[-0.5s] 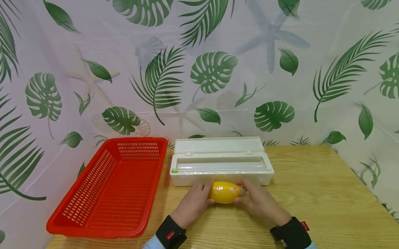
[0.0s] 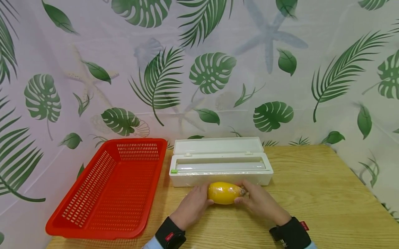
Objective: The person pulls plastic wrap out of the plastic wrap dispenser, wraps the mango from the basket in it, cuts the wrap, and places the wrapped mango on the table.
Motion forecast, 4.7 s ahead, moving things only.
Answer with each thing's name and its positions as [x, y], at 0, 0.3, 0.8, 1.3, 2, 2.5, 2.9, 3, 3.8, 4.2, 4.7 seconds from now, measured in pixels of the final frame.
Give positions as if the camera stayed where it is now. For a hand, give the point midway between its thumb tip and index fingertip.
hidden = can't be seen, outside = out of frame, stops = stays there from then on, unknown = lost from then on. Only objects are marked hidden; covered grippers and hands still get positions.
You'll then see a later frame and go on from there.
clear plastic wrap sheet: [223, 181] [222, 181] [223, 181] [223, 183] [224, 188] [224, 190] [224, 191] stops

